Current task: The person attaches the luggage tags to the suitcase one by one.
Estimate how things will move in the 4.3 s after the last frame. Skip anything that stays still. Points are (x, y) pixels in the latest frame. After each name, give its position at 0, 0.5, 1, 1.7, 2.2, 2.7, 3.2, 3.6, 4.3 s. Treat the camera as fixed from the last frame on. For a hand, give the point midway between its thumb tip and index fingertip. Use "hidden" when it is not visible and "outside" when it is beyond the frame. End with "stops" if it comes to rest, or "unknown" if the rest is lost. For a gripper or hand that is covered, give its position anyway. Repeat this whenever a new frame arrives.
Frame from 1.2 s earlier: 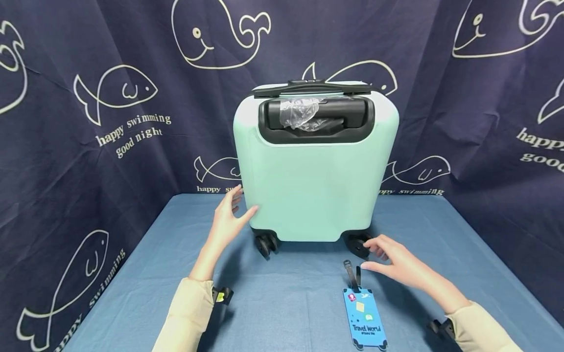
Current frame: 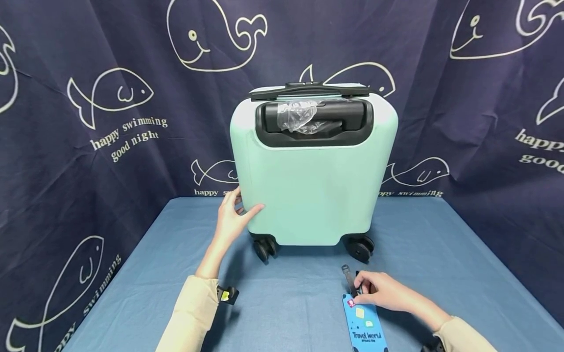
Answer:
blue luggage tag with black strap: (364, 322) (364, 323) (367, 321) (362, 310) (363, 309) (366, 306) (375, 299) (376, 281) (375, 268)
right hand: (361, 295) (361, 298) (361, 296) (359, 284) (361, 280) (365, 277) (372, 272) (379, 260) (384, 251)

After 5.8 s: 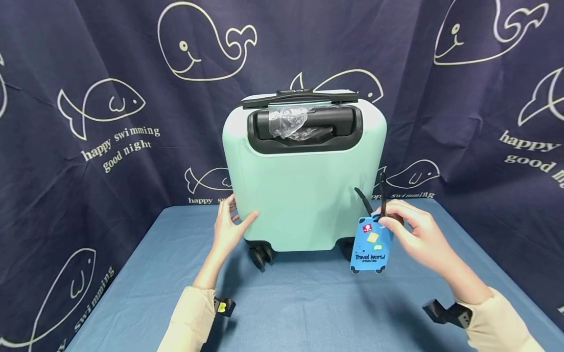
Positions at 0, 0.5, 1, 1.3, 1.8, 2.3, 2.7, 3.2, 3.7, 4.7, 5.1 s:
blue luggage tag with black strap: (371, 243) (367, 230) (359, 216) (358, 207) (362, 196) (362, 178) (354, 164) (346, 146) (335, 134) (328, 129) (329, 128)
right hand: (384, 220) (384, 207) (376, 194) (374, 185) (376, 170) (378, 149) (370, 132) (359, 112) (343, 99) (329, 96) (326, 96)

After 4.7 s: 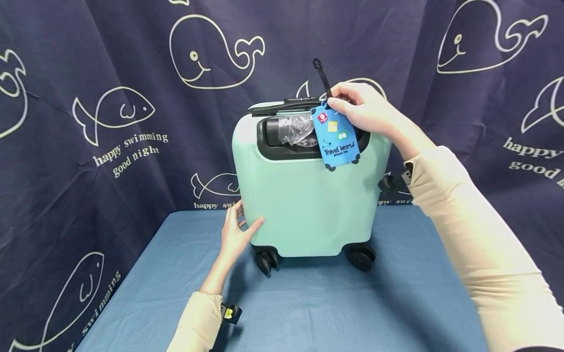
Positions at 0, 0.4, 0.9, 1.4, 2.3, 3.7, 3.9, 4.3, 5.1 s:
blue luggage tag with black strap: (335, 135) (336, 134) (337, 133) (337, 130) (336, 126) (332, 122) stops
right hand: (336, 103) (333, 103) (326, 104) stops

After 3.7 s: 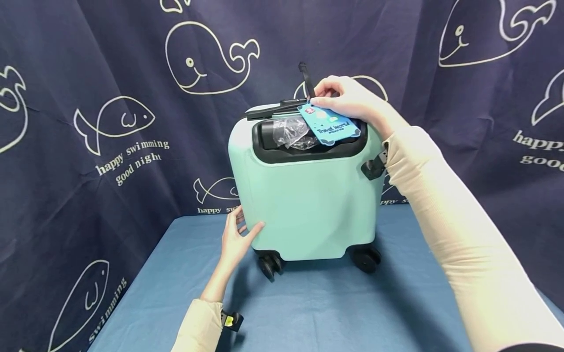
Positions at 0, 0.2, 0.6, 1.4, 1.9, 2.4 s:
left hand: (258, 213) (253, 212) (245, 208) (228, 178) (224, 162) (225, 144)

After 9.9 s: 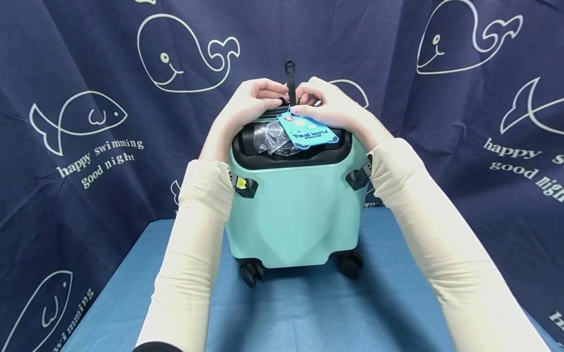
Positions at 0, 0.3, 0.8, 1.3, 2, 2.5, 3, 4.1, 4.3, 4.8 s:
right hand: (302, 105) (302, 106) (302, 105) (298, 104) (300, 100) (298, 96) (301, 94) (304, 85) (303, 84) (298, 84)

